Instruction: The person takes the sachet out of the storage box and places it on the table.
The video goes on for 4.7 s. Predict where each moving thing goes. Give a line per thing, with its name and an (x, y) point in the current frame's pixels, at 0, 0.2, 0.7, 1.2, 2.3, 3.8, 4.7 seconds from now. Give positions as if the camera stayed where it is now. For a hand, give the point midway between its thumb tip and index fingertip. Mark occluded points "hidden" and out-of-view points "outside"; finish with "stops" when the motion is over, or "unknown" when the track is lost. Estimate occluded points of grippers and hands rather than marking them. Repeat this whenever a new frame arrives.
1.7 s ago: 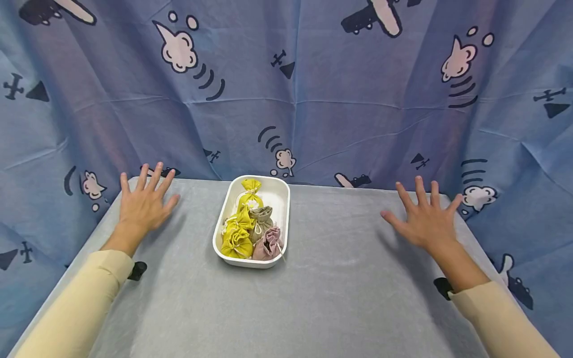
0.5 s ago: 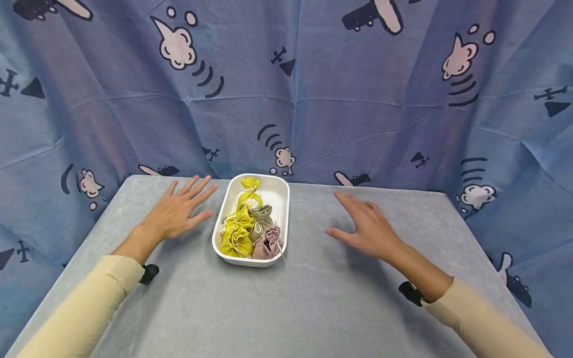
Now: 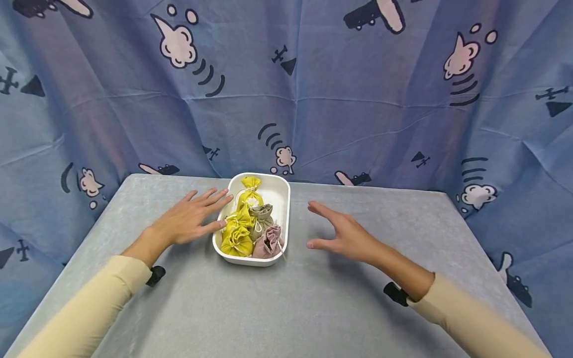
pink drawstring sachet: (268, 244) (268, 244) (268, 244) (268, 244) (266, 245) (273, 235) (318, 218)
right hand: (316, 222) (311, 223) (294, 230) (283, 235) (277, 241) (284, 224) (328, 207)

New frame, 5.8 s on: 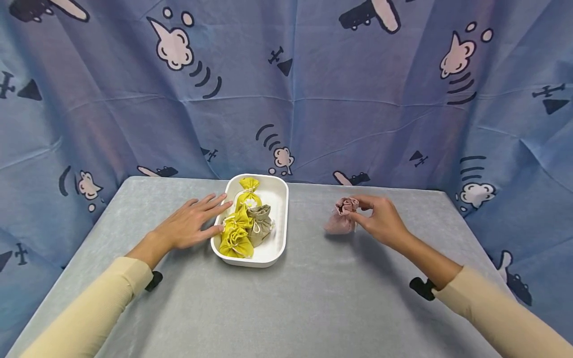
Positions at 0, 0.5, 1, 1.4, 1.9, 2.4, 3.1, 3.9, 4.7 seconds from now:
pink drawstring sachet: (341, 219) (344, 223) (339, 232) stops
right hand: (355, 207) (355, 212) (346, 205) (317, 210) (285, 221) (263, 233) (242, 240) (237, 238) (240, 230)

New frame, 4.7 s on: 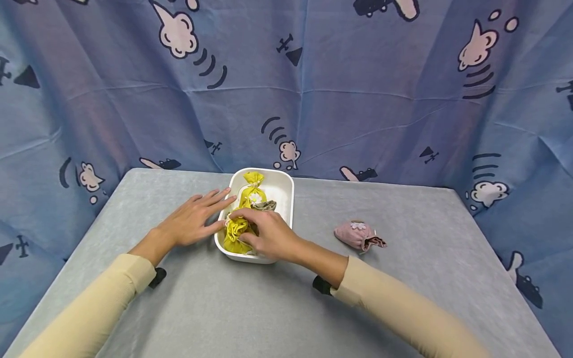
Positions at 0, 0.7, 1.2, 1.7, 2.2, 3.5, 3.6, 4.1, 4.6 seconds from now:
yellow drawstring sachet: (237, 236) (244, 226) (272, 217) (306, 213) (318, 215) (319, 226) stops
right hand: (245, 227) (258, 214) (283, 202) (317, 198) (329, 200) (313, 197) (308, 197) (286, 203) (273, 209)

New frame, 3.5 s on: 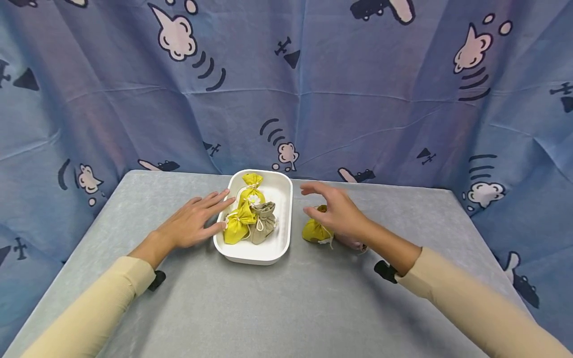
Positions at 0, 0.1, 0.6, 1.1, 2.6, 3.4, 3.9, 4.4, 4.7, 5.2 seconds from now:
grey-beige drawstring sachet: (262, 223) (262, 223) (262, 223) (262, 223) (260, 224) (275, 196) (299, 187) (313, 188) (315, 192) (319, 197)
right hand: (311, 198) (306, 198) (284, 204) (272, 210) (269, 207) (288, 179) (312, 168) (327, 171) (330, 176) (335, 183)

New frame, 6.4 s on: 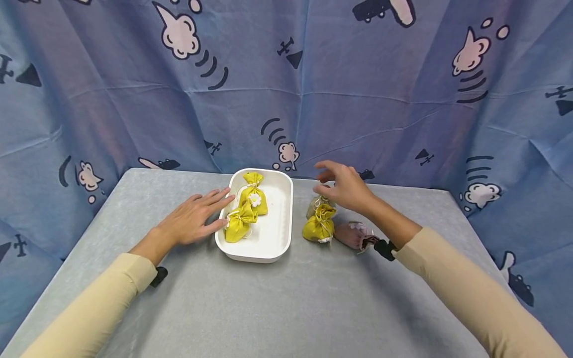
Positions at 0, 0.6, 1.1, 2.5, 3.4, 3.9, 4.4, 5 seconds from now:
yellow drawstring sachet: (239, 224) (239, 224) (239, 224) (236, 223) (238, 221) (247, 212) (261, 217) (292, 219)
right hand: (322, 179) (283, 197) (268, 209) (246, 208) (244, 202) (254, 194) (269, 198) (302, 200)

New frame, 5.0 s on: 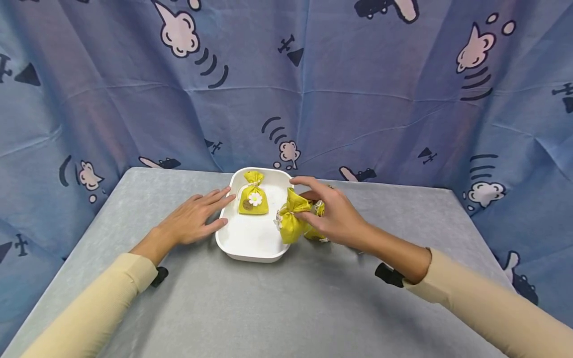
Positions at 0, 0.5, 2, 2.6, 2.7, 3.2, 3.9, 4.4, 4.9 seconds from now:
yellow drawstring sachet: (293, 219) (309, 228) (305, 253) stops
right hand: (302, 200) (318, 209) (315, 230) (292, 197) (289, 192) (279, 177) (267, 169) (263, 167) (260, 168)

